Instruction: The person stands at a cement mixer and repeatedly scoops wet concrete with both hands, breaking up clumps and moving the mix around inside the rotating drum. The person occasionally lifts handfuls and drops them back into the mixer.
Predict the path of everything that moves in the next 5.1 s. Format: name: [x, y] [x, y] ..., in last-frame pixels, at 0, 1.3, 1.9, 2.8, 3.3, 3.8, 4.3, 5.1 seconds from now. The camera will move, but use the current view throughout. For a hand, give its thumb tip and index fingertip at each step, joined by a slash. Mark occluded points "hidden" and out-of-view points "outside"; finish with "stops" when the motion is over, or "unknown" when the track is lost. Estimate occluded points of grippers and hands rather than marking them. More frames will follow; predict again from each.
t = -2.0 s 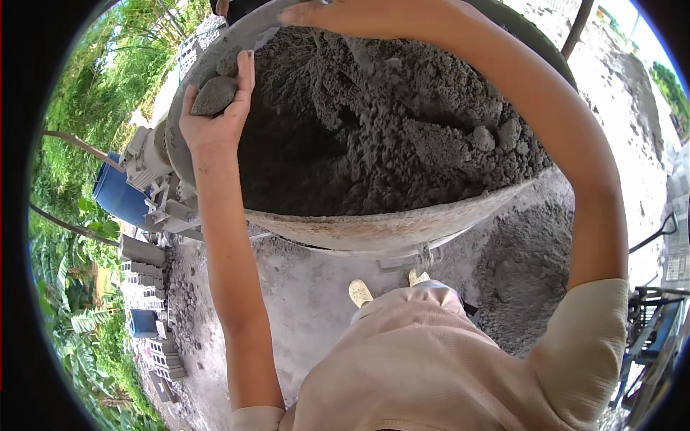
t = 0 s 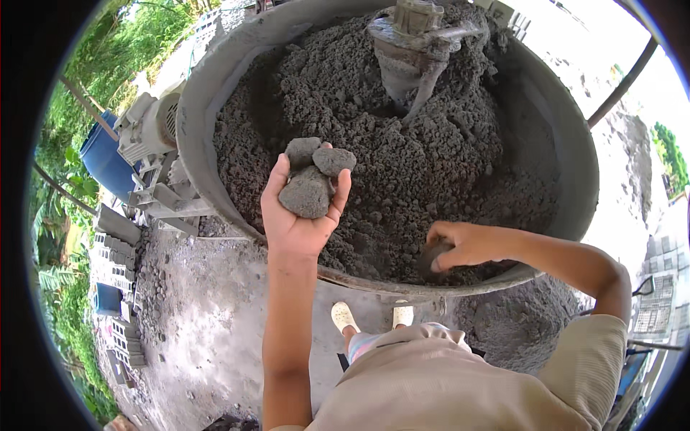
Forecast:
bunch of grey concrete lumps: [310, 181] [450, 283] [224, 368] hidden hidden hidden hidden hidden
grey concrete lump: [433, 259] [486, 271] [238, 334] hidden hidden hidden hidden hidden
left hand: [280, 157]/[307, 147] [441, 258]/[439, 225] [210, 368]/[215, 357] unknown
right hand: [432, 248]/[433, 232] [480, 293]/[494, 234] [238, 321]/[232, 329] [61, 311]/[68, 313] [469, 317]/[469, 318] [558, 254]/[554, 234] [495, 242]/[496, 224] [511, 209]/[509, 194]

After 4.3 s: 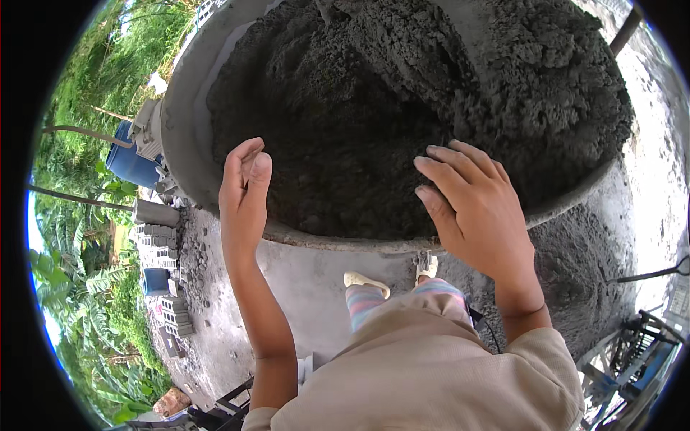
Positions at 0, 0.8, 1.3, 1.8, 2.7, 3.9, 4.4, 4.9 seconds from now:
large rounded concrete lump: hidden hidden hidden hidden [373, 163] [306, 119] [201, 150] [228, 168]
left hand: [263, 154]/[259, 141] [172, 242]/[166, 203] [196, 221]/[182, 198] [205, 214]/[195, 207] [201, 203]/[196, 188] [314, 132]/[301, 76] [216, 157]/[190, 131] [253, 189]/[216, 140]
right hand: [431, 191]/[431, 164] [453, 142]/[462, 120] [368, 175]/[362, 162] [394, 183]/[389, 167] [366, 183]/[372, 172] [272, 97]/[333, 101] [341, 144]/[359, 57] [352, 246]/[301, 163]

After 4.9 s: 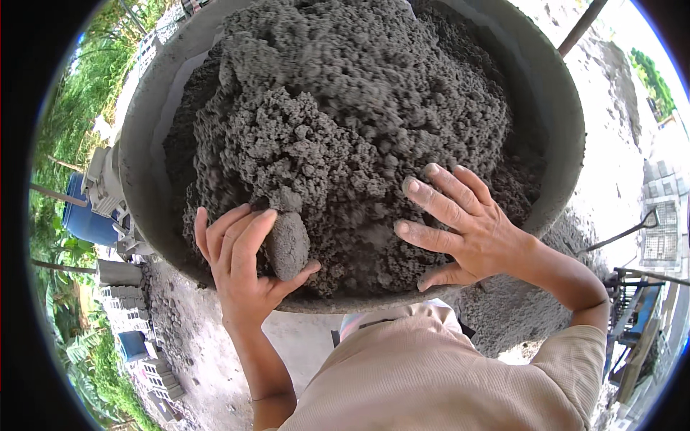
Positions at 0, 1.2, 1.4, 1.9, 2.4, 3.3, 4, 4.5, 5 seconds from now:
large rounded concrete lump: [287, 246] [171, 241] [166, 243] [173, 247] [162, 271] [160, 250] [144, 247] [133, 255] [118, 249]
small cluster of concrete lumps: hidden hidden hidden hidden hidden [376, 270] [504, 75] hidden hidden
left hand: [317, 264]/[268, 214] [176, 246]/[161, 230] [168, 252]/[157, 233] [173, 258]/[162, 239] [159, 299]/[156, 252] [161, 266]/[163, 238] [142, 259]/[147, 232] [134, 270]/[142, 248] [118, 261]/[122, 238]
right hand: [427, 294]/[393, 234] [437, 252]/[436, 230] [439, 251]/[439, 228] [361, 194]/[347, 195] [255, 173]/[244, 168] [383, 279]/[367, 268] [485, 66]/[483, 71] [521, 127]/[502, 121] [499, 128]/[486, 121]

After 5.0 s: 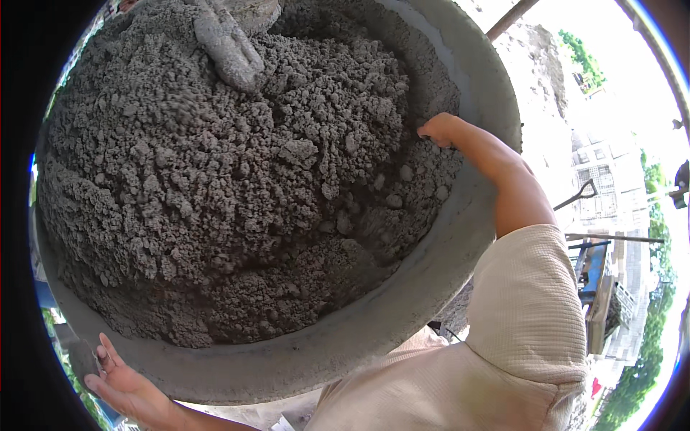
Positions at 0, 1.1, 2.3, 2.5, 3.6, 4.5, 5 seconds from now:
large rounded concrete lump: [84, 361] [80, 309] [76, 327] [77, 328] [84, 286] [84, 331] [83, 323]
small cluster of concrete lumps: hidden [240, 114] [190, 244] [188, 253] [100, 253] [86, 311] [87, 307]
left hand: [90, 374]/[82, 346] [82, 306]/[74, 297] [78, 336]/[71, 319] [80, 337]/[72, 318] [68, 287]/[91, 271] [71, 321]/[68, 301] [73, 317]/[75, 291]
right hand: [441, 142]/[427, 135] [214, 142]/[238, 79] [201, 315]/[222, 313] [164, 257]/[180, 262] [103, 268]/[113, 243] [220, 293]/[211, 282] [215, 295]/[217, 282]

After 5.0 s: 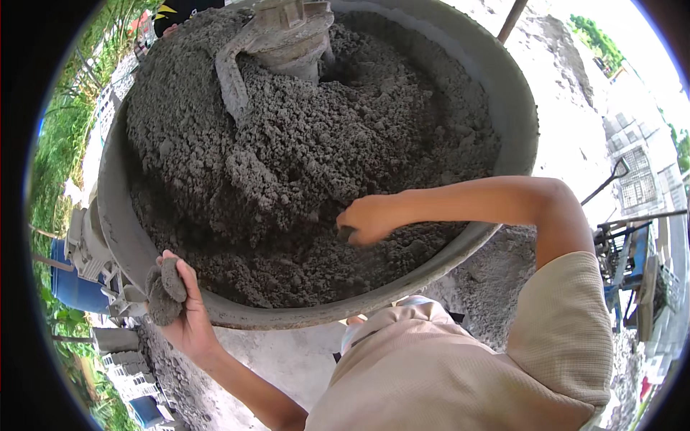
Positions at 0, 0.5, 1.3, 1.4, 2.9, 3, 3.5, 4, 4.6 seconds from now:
large rounded concrete lump: [163, 300] [152, 306] [134, 317] [134, 320] [124, 307] [124, 305] [125, 312] [125, 327] [162, 408]
small cluster of concrete lumps: [174, 279] [162, 290] [142, 302] [141, 304] [129, 302] [130, 300] [132, 306] [132, 319] [167, 398]
handful of dark concrete lumps: [346, 233] [451, 63] [433, 116] [432, 118] hidden hidden [153, 228] [199, 357] [199, 386]
left hand: [146, 293]/[157, 258] [134, 300]/[141, 265] [115, 324]/[115, 285] [114, 327]/[113, 289] [103, 303]/[115, 299] [104, 301]/[114, 296] [103, 307]/[112, 300] [105, 320]/[108, 308] [145, 407]/[141, 384]
right hand: [363, 251]/[358, 241] [453, 52]/[440, 55] [434, 129]/[436, 121] [429, 117]/[433, 112] [182, 301]/[192, 292] [183, 306]/[194, 294] [132, 219]/[145, 221] [178, 325]/[166, 328] [187, 372]/[187, 380]

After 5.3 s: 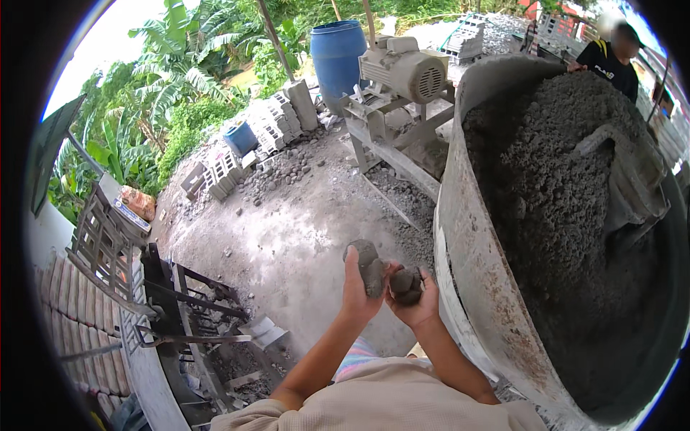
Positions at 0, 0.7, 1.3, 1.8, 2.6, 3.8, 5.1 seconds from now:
left hand: [346, 247]/[376, 259] [261, 334]/[267, 338] [180, 132]/[205, 131] [265, 260]/[267, 265] [350, 202]/[348, 209] [442, 361]/[444, 362] [479, 173]/[477, 179]
right hand: [420, 269]/[404, 267] [445, 332]/[442, 336] [251, 72]/[258, 83] [398, 306]/[407, 309] [381, 237]/[386, 247] [470, 373]/[464, 370] unknown

